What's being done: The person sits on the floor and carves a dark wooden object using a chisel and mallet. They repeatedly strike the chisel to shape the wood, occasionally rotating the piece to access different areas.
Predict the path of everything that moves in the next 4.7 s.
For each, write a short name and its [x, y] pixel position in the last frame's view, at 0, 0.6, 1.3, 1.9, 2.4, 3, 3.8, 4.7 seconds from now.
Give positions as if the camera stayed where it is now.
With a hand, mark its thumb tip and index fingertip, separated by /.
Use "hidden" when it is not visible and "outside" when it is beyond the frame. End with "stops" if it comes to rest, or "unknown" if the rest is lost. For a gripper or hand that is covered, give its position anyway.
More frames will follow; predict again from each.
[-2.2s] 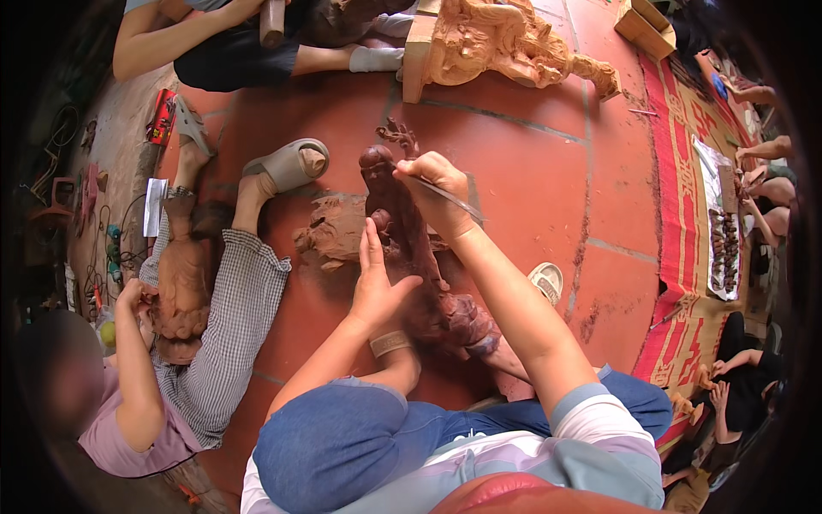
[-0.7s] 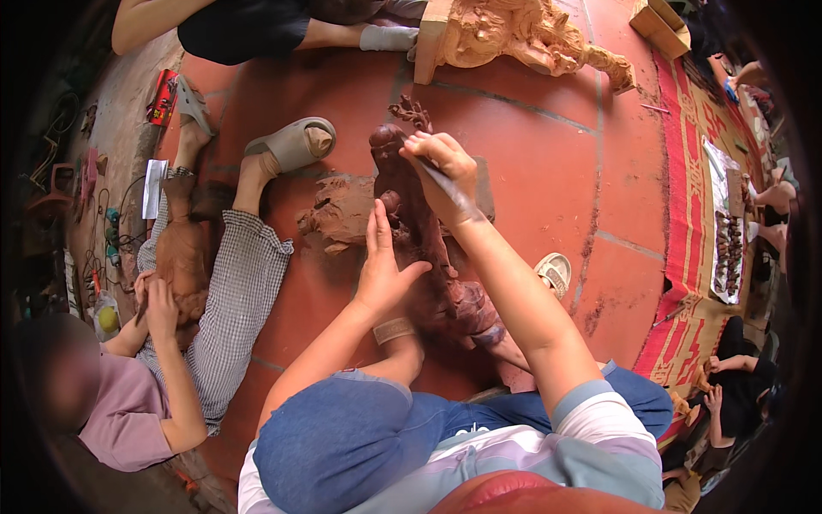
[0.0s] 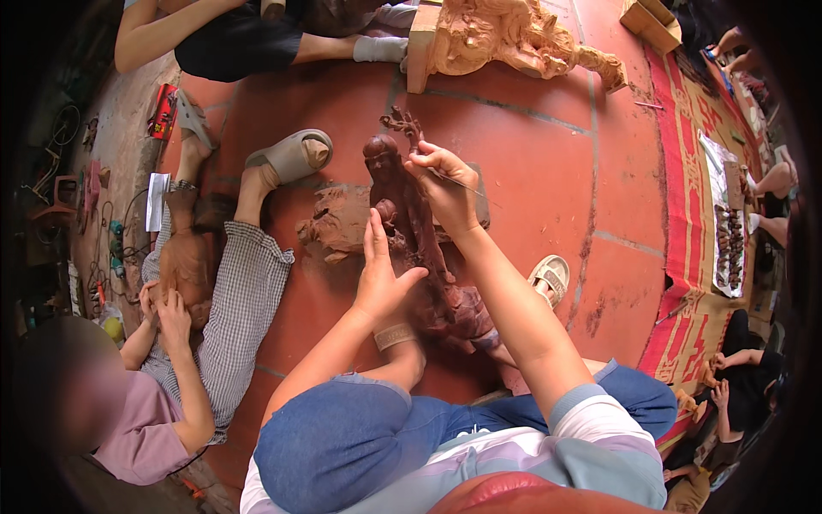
flat metal carving blade: [450, 180] [444, 192] [434, 189] [497, 308] [611, 405] [613, 446] [543, 215] [463, 153]
left hand: [424, 271]/[367, 207] [422, 271]/[366, 206] [423, 272]/[367, 208] [416, 267]/[363, 203] [423, 243]/[366, 184] [425, 236]/[371, 178] [310, 494]/outside [414, 239]/[375, 189]
right hand: [406, 161]/[412, 157] [407, 162]/[415, 158] [406, 156]/[411, 153] [463, 283]/[464, 276] [625, 378]/[628, 380] [608, 414]/[609, 407] [495, 193]/[494, 179] [406, 148]/[411, 139]

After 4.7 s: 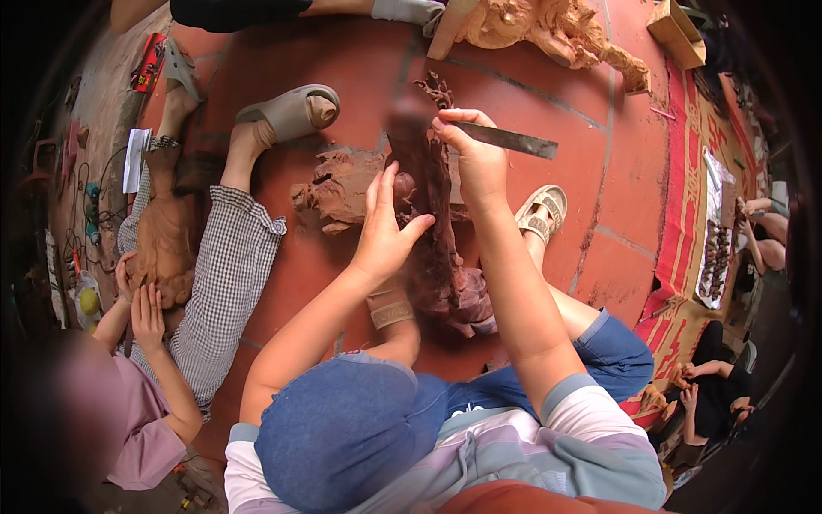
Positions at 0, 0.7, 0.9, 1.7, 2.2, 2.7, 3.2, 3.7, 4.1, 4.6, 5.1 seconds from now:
flat metal carving blade: [496, 136] [482, 133] [490, 130] [496, 124] [492, 129] [490, 145] [489, 146] [488, 147] [482, 150] [484, 152] [474, 149]
right hand: [435, 121]/[440, 112] [435, 117]/[445, 110] [437, 115]/[447, 107] [438, 111]/[448, 102] [438, 118]/[448, 110] [438, 122]/[449, 120] [440, 123]/[447, 126] [437, 122]/[445, 125] [433, 125]/[442, 129] [435, 123]/[444, 130] [424, 116]/[434, 127]

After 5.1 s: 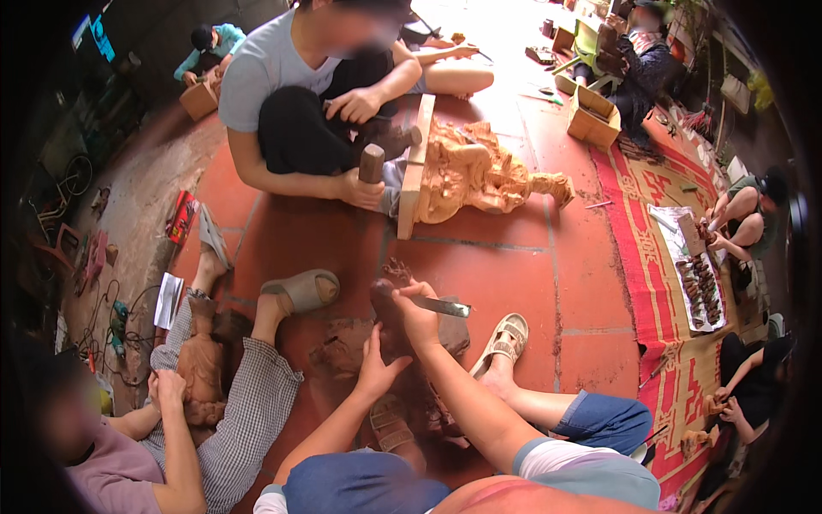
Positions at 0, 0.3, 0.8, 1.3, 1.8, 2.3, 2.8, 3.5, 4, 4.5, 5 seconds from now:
flat metal carving blade: [433, 305] [434, 303] [406, 372] [386, 346] [400, 353] [402, 334] [405, 334] [401, 353] [390, 345] [385, 344] [375, 350]
left hand: [410, 359]/[377, 321] [398, 353]/[367, 317] [378, 347]/[380, 337] [377, 318]/[375, 300] [381, 324]/[386, 307] [385, 318]/[386, 299] [384, 317]/[386, 302] [381, 323]/[384, 306] [378, 323]/[383, 308] stops
right hand: [396, 289]/[403, 295] [399, 291]/[406, 294] [386, 372]/[391, 354] [375, 346]/[374, 324] [388, 352]/[385, 339] [394, 343]/[388, 334] [396, 343]/[390, 334] [388, 351]/[384, 339] [380, 353]/[379, 341] [373, 357]/[374, 344] [358, 365]/[365, 341]

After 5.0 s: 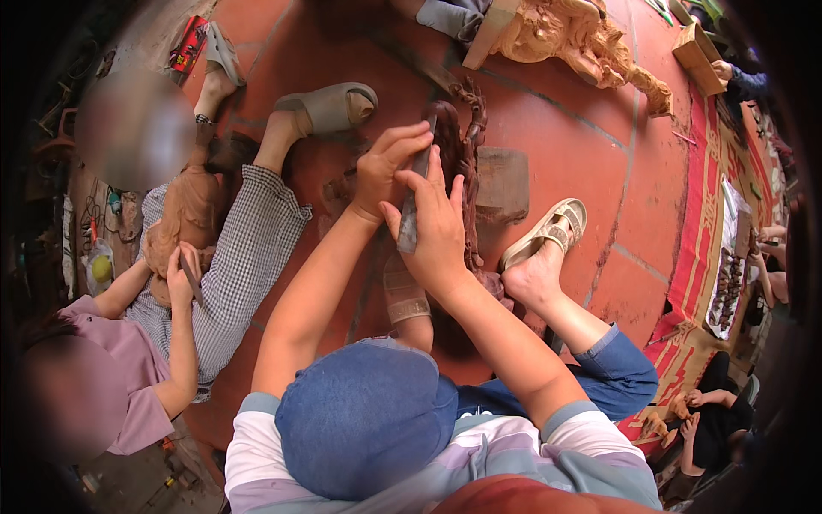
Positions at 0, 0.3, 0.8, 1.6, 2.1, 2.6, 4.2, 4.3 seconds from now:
flat metal carving blade: [415, 193] [410, 193] [420, 187] [404, 200] [406, 195] [371, 165] [563, 271] [561, 271]
left hand: [421, 160]/[429, 136] [427, 163]/[433, 140] [428, 158]/[436, 139] [426, 167]/[429, 145] [429, 166]/[428, 142] [408, 158]/[406, 132] [397, 252]/[398, 239] [395, 259]/[396, 249]
right hand: [387, 210]/[405, 178] [382, 213]/[405, 176] [388, 209]/[408, 166] [375, 224]/[403, 173] [377, 219]/[401, 172] [325, 212]/[329, 192] [570, 267]/[548, 254] [569, 267]/[547, 255]

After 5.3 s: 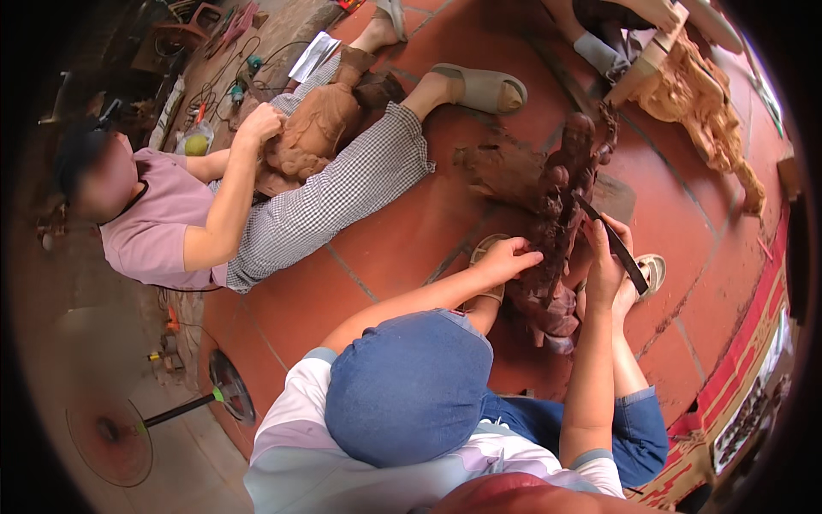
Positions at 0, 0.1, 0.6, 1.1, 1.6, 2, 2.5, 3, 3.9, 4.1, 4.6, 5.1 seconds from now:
flat metal carving blade: [614, 244] [601, 226] [590, 227] [592, 225] [601, 225] [590, 230] [594, 227] [593, 229] [583, 233] [576, 231] [575, 231] [570, 234]
left hand: [541, 258]/[534, 256] [531, 248]/[514, 229] [543, 206]/[565, 221] [549, 231]/[558, 235] [546, 234]/[553, 233] [549, 238]/[554, 234] stops
right hand: [598, 222]/[600, 217] [584, 212]/[586, 206] [571, 200]/[575, 196] [568, 195]/[571, 187] [571, 195]/[572, 189] [566, 197]/[570, 190] [566, 200]/[570, 191] [564, 200]/[570, 192] [561, 204]/[567, 198] [559, 202]/[567, 196] stops

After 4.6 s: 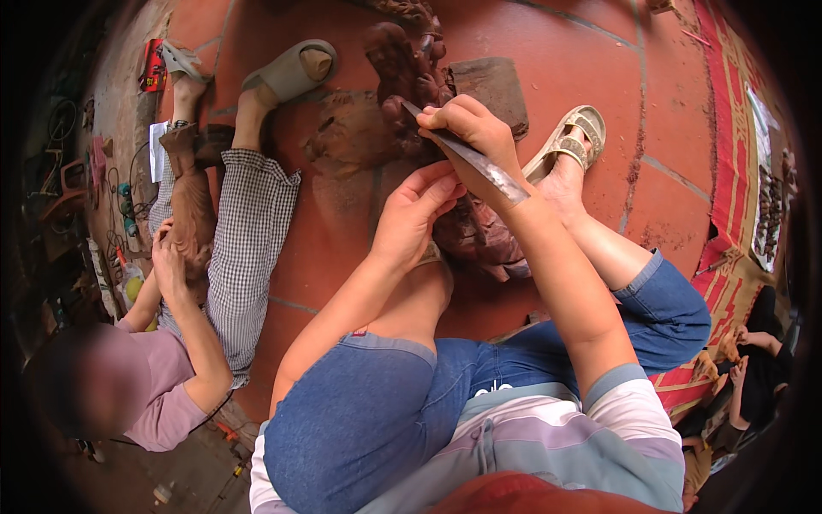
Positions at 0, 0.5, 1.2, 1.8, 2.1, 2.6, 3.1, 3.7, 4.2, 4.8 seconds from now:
flat metal carving blade: [466, 152] [461, 161] [468, 155] [473, 146] [464, 132] [464, 130] [489, 129] [481, 131] [491, 135] [490, 139]
right hand: [428, 132]/[427, 120] [423, 135]/[423, 125] [427, 139]/[420, 126] [431, 129]/[433, 118] [437, 124]/[438, 115] [436, 125]/[435, 116] [437, 115]/[440, 111] [432, 112]/[436, 109] [437, 117]/[440, 115] [438, 117]/[442, 111]

